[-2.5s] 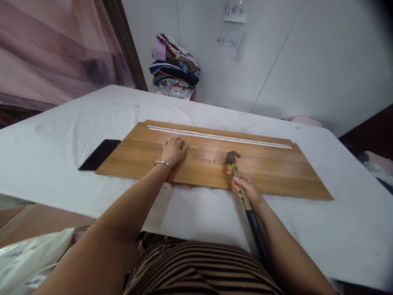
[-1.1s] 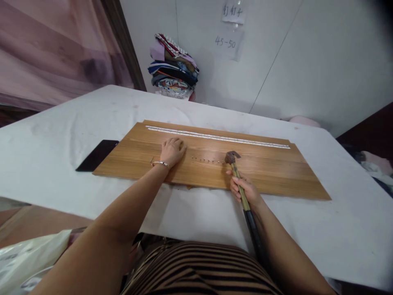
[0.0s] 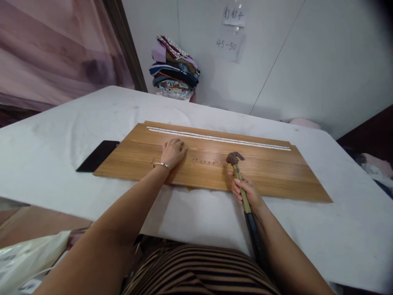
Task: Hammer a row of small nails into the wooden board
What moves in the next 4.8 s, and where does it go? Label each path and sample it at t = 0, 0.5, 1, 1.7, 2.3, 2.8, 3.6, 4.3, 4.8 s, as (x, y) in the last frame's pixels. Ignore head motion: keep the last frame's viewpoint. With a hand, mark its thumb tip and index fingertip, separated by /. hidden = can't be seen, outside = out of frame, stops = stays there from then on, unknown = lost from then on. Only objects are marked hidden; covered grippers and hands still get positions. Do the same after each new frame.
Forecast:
left hand: (185, 147)/(185, 145) (186, 147)/(185, 145) (185, 147)/(185, 145) (186, 148)/(185, 146) (185, 147)/(185, 146) (185, 148)/(185, 146) (182, 148)/(185, 147) (150, 160)/(149, 161) (150, 161)/(150, 166)

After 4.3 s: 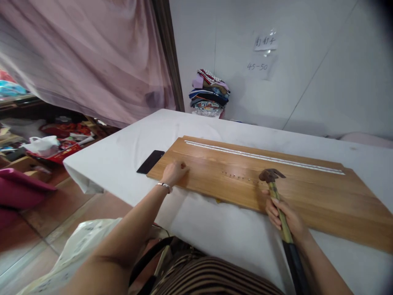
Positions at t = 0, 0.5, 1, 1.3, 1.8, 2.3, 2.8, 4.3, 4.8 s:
left hand: (187, 167)/(186, 168) (186, 168)/(186, 173) (187, 169)/(187, 173) (191, 171)/(188, 175) (198, 174)/(197, 179) (211, 177)/(209, 181) (210, 177)/(211, 180) (213, 175)/(212, 179) (215, 176)/(219, 178)

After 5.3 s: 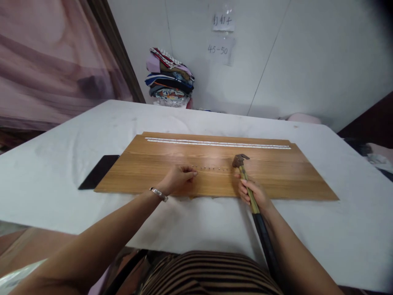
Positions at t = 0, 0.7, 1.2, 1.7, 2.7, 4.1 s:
small metal nail: (196, 171) (231, 164) (231, 166) (231, 167) (228, 170) (228, 170)
left hand: (197, 173)/(195, 176) (230, 166)/(232, 169) (231, 166)/(233, 168) (232, 167)/(233, 171) (185, 152)/(184, 149) (185, 152)/(183, 151)

